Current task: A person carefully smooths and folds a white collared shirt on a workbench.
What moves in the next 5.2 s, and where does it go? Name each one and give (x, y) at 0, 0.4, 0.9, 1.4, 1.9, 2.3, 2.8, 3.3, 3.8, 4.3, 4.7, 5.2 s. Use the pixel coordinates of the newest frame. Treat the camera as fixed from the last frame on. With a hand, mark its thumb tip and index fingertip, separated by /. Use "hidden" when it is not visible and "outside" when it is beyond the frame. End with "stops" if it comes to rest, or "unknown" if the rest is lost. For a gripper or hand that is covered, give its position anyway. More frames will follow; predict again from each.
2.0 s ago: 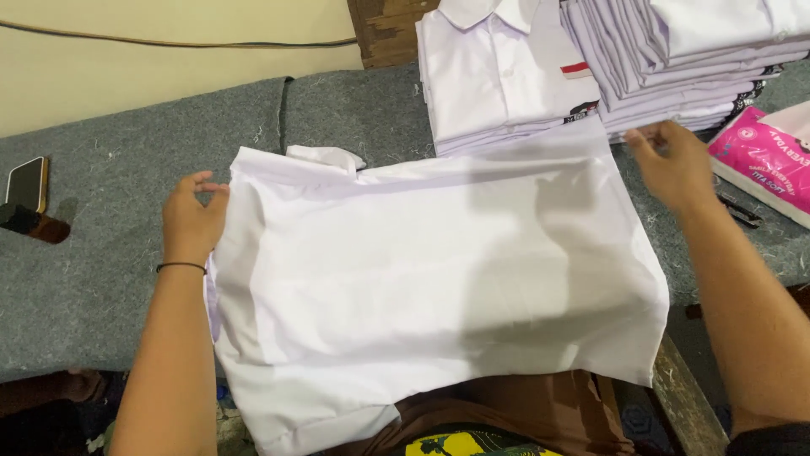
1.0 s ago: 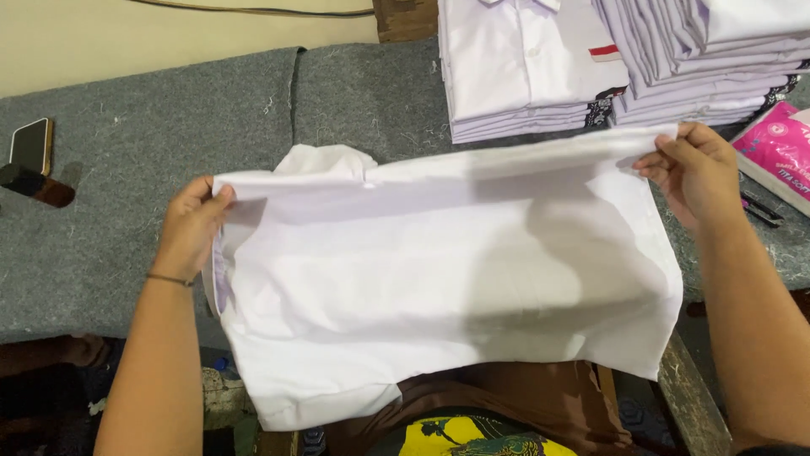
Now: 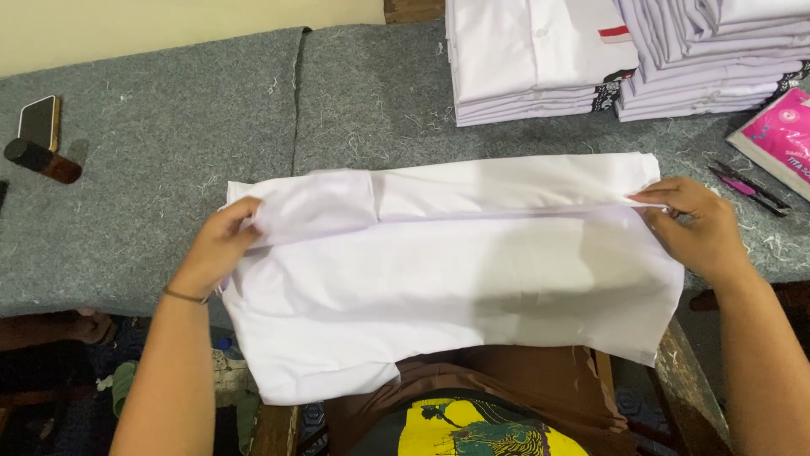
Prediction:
left hand: (266, 229)/(270, 221) (254, 288)/(282, 255) (266, 314)/(294, 308) (226, 168)/(229, 172) (241, 190)/(231, 202) (268, 200)/(270, 181) (325, 251)/(256, 187) (322, 255)/(248, 190) (323, 257)/(253, 192) (247, 233)/(220, 192) (254, 230)/(262, 201) (362, 356)/(377, 302)
right hand: (649, 211)/(636, 200) (643, 213)/(641, 202) (646, 215)/(643, 211) (617, 141)/(622, 134) (621, 130)/(643, 151) (559, 159)/(564, 157) (313, 232)/(288, 218) (303, 206)/(275, 197) (326, 210)/(298, 178) (288, 256)/(259, 231) (341, 289)/(326, 295) (378, 240)/(354, 218)

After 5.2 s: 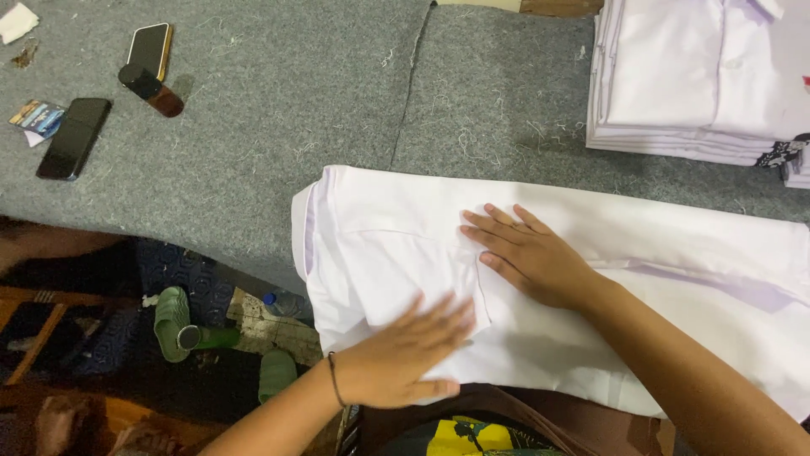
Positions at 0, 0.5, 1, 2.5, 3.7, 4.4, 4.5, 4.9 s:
white collared shirt being folded: (544, 301) (544, 301) (544, 301) (553, 288) (555, 292) stops
left hand: (454, 385)/(476, 329) (464, 399)/(479, 325) (366, 194)/(368, 173) (343, 138)/(337, 142) (369, 235)/(374, 250) (394, 216)/(377, 223) (390, 210)/(377, 223) (385, 209)/(376, 206)
right hand: (487, 259)/(464, 227) (542, 271)/(521, 234) (714, 298)/(713, 246) outside (495, 240)/(498, 254) (481, 217)/(493, 201) (486, 218)/(496, 214) (498, 208)/(504, 204)

